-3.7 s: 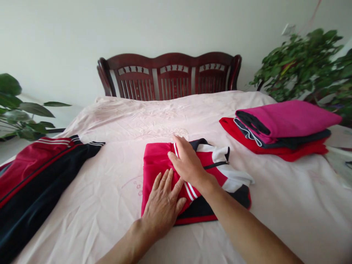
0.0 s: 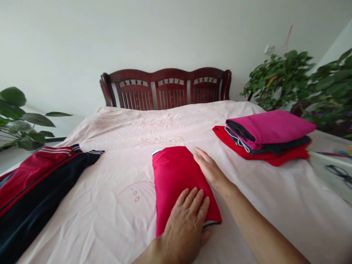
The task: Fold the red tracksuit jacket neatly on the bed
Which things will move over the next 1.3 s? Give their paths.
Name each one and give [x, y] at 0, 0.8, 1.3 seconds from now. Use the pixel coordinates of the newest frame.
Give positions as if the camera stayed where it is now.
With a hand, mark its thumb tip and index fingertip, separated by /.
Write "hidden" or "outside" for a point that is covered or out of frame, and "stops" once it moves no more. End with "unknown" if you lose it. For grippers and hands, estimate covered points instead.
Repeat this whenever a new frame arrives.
red tracksuit jacket with white and navy panels: [183, 187] [183, 194] [185, 195]
left hand: [214, 231]/[212, 197] outside/[225, 217] [154, 178]/[149, 172]
right hand: [194, 153]/[191, 147] [157, 158]/[155, 158] unknown

